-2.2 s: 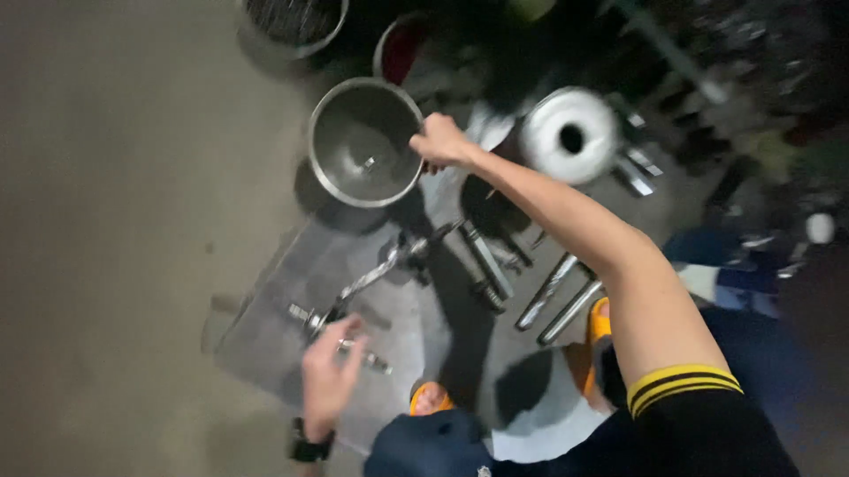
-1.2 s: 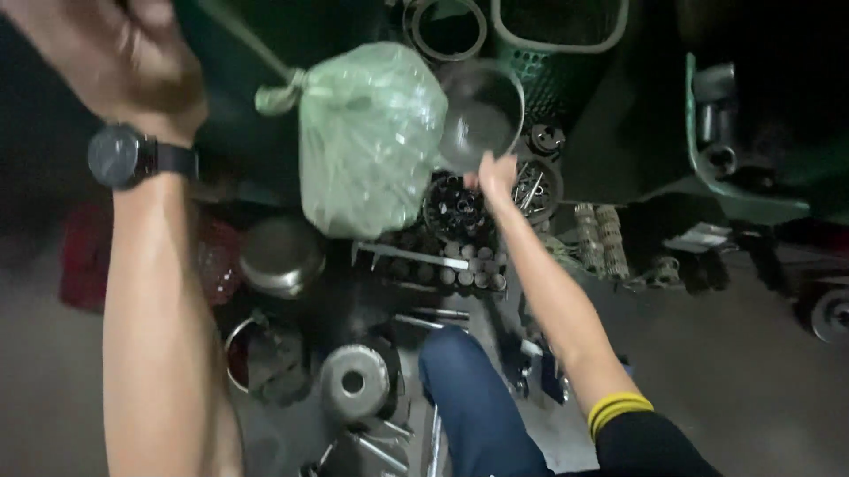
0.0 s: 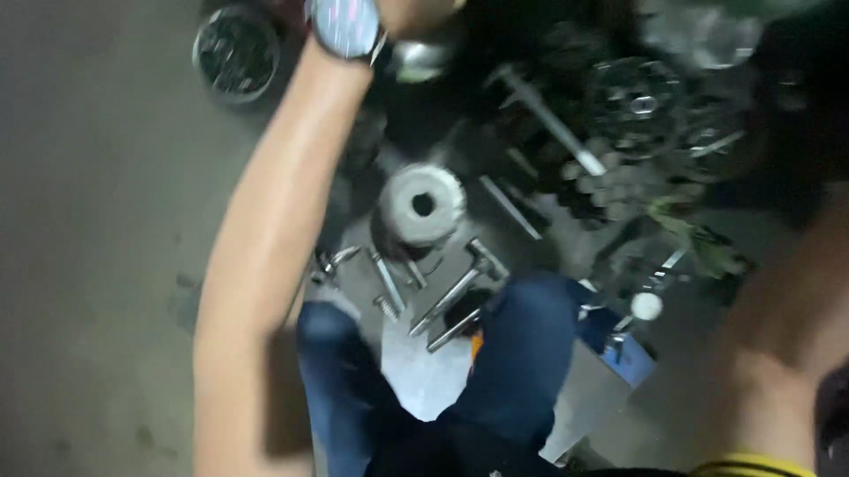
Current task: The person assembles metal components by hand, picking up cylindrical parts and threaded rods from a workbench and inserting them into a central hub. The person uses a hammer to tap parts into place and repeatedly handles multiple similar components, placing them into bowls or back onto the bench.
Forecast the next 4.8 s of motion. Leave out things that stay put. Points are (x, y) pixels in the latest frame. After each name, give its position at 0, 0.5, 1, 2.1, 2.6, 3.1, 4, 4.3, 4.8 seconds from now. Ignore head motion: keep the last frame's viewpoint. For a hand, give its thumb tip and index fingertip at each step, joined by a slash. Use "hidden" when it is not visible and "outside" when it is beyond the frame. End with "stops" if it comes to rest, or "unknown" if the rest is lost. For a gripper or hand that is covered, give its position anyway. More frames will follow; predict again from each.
deep steel bowl: hidden (310, 177) (282, 205) stops
shiny round steel bowl: hidden hidden hidden (340, 120) (328, 127) (172, 263) (170, 366) (167, 354) (191, 299)
bunch of grey and red rags: (337, 145) (337, 145) (337, 145) (430, 137) (413, 159) hidden hidden hidden hidden

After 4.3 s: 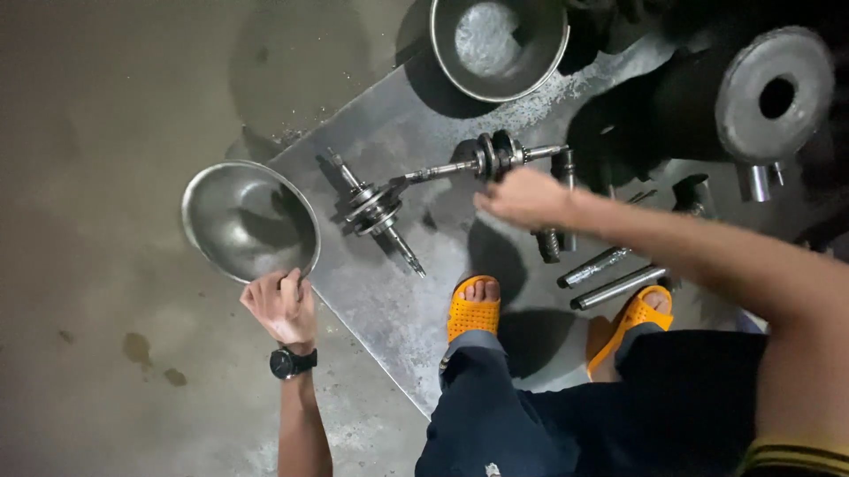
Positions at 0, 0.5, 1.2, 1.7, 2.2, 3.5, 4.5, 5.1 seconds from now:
shiny round steel bowl: (251, 223) (347, 137) (367, 140) (384, 130) stops
steel crankshaft with connecting rod: (496, 156) (496, 156) (506, 178) (538, 222) (540, 247) (818, 105) outside outside
steel crankshaft with connecting rod: (371, 209) (371, 209) (371, 209) (371, 209) (372, 216) (370, 238) stops
blue and white truing stand: (816, 299) (816, 299) (816, 299) (816, 299) (816, 299) (816, 299) (754, 305) (749, 331)
left hand: (297, 277)/(297, 274) (359, 218)/(362, 222) (391, 199)/(386, 212) (348, 244)/(329, 247) (346, 213)/(371, 221) (373, 311)/(363, 320) (775, 284)/(823, 258) (782, 321)/(828, 301)
right hand: (499, 202)/(491, 198) (516, 239)/(507, 215) (528, 208)/(533, 201) (566, 260)/(576, 261) (570, 284)/(570, 280) outside (793, 379)/(831, 361) (759, 384)/(805, 358)

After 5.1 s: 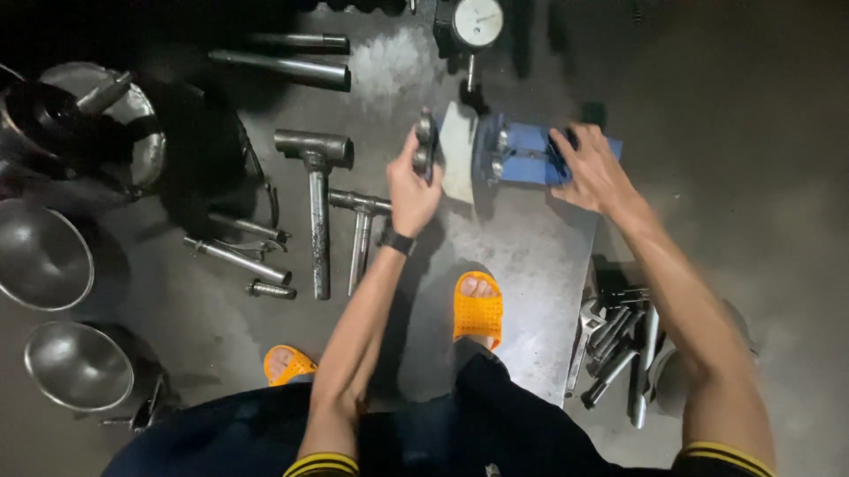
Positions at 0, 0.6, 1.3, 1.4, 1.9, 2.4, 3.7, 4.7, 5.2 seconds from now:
steel crankshaft with connecting rod: (46, 126) (46, 126) (42, 157) (43, 157) (316, 220) (487, 200) stops
blue and white truing stand: (511, 152) (511, 186) (537, 184) (537, 184) (537, 184) (537, 184) (537, 184) (546, 187) (550, 193)
left hand: (433, 169)/(421, 123) (428, 235)/(411, 187) (185, 370)/(179, 356) (100, 344)/(76, 329) (247, 291)/(235, 242) (518, 215)/(528, 191) (507, 204)/(520, 195) (495, 212)/(500, 202) (493, 206)/(506, 199)
right hand: (553, 195)/(554, 133) (538, 225)/(545, 188) outside outside (118, 342)/(138, 311) (571, 222)/(629, 189) (513, 193)/(518, 183) (553, 183)/(544, 192) (515, 224)/(529, 163)

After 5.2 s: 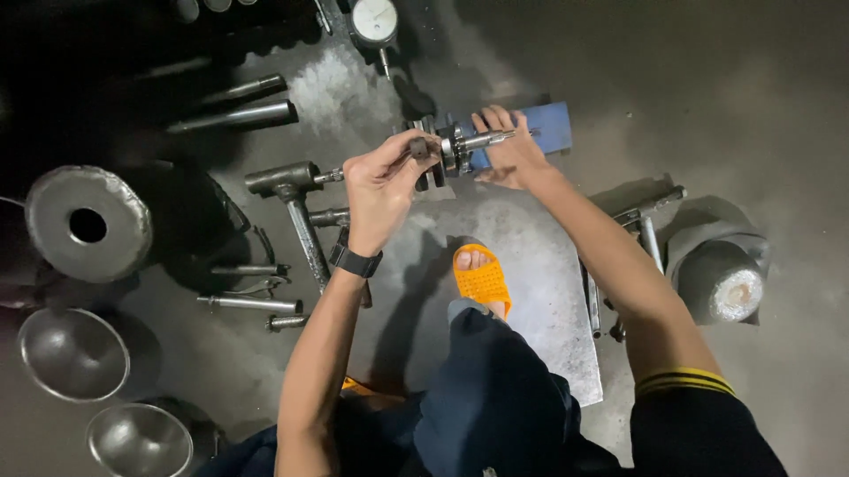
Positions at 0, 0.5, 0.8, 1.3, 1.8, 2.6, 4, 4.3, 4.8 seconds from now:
steel crankshaft with connecting rod: (432, 152) (432, 153) (433, 151) (430, 152) (433, 151) (414, 163) (414, 159) (413, 156) (397, 165)
blue and white truing stand: (497, 136) (499, 138) (500, 138) (500, 137) (473, 147) stops
left hand: (427, 151)/(433, 140) (431, 153)/(435, 142) (427, 154)/(434, 138) (437, 156)/(441, 138) (422, 161)/(440, 143) (286, 314)/(289, 280) (332, 362)/(350, 353) (329, 364)/(347, 355) (317, 373)/(335, 361)
right hand: (482, 179)/(475, 118) (467, 176)/(453, 124) (468, 172)/(452, 123) (459, 170)/(457, 131) (476, 152)/(481, 88) (413, 143)/(416, 123) (430, 151)/(435, 139) (428, 141)/(429, 133) (422, 166)/(441, 159)

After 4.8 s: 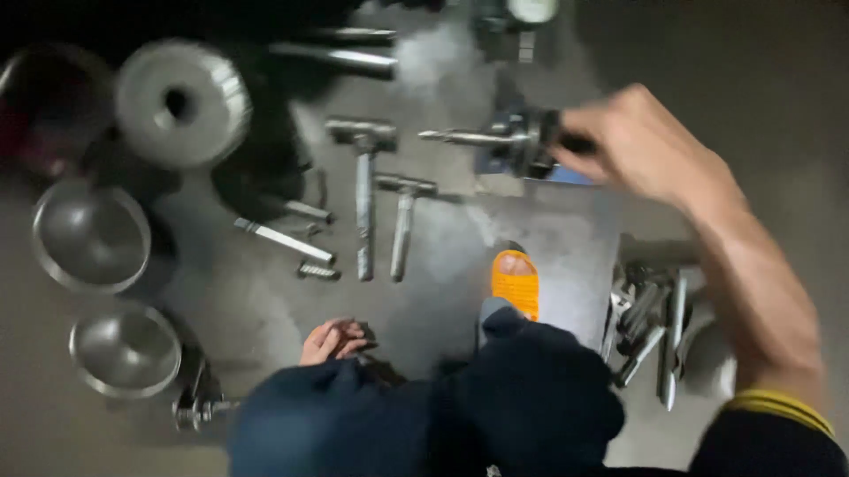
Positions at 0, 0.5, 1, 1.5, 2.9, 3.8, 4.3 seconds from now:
steel crankshaft with connecting rod: (533, 143) (298, 183) (51, 265) hidden (94, 248) stops
steel crankshaft with connecting rod: (196, 412) (196, 412) (196, 412) (196, 412) (169, 444) (100, 419) (441, 185)
left hand: (336, 333)/(352, 327) (292, 399)/(300, 379) (256, 472)/(261, 455) (210, 440)/(190, 443) (202, 475)/outside (243, 411)/(237, 401) (322, 305)/(326, 296)
right hand: (555, 151)/(577, 150) (251, 175)/(253, 164) outside unknown

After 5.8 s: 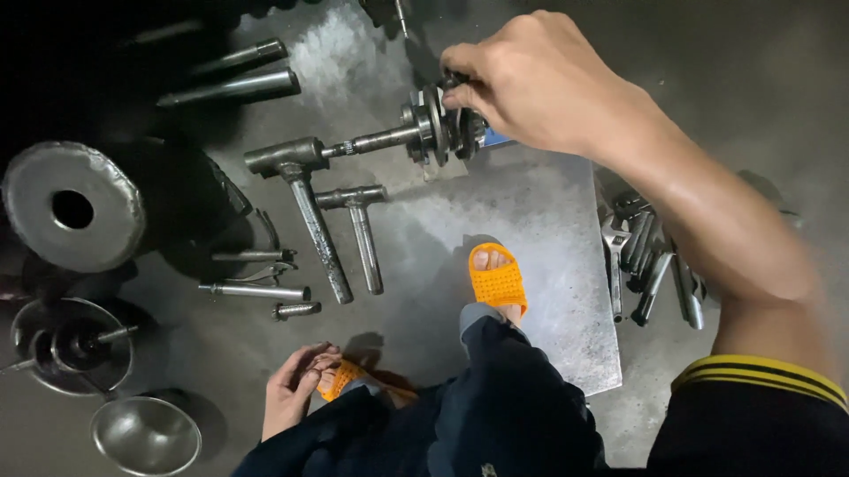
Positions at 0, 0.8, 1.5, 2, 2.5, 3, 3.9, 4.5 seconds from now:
steel crankshaft with connecting rod: (442, 126) (446, 119) (431, 121) (427, 125) (431, 130) (294, 232) outside outside
left hand: (318, 369)/(327, 346) (322, 363)/(331, 343) (320, 359)/(332, 338) (319, 360)/(332, 339) (323, 363)/(335, 340) (295, 392)/(306, 370) (269, 432)/(278, 410) (318, 296)/(316, 284)
right hand: (445, 97)/(480, 87) (446, 91)/(467, 80) (452, 127)/(458, 116) (457, 135)/(458, 112) (449, 98)/(458, 74) (274, 187)/(265, 162) outside (334, 275)/(299, 270)

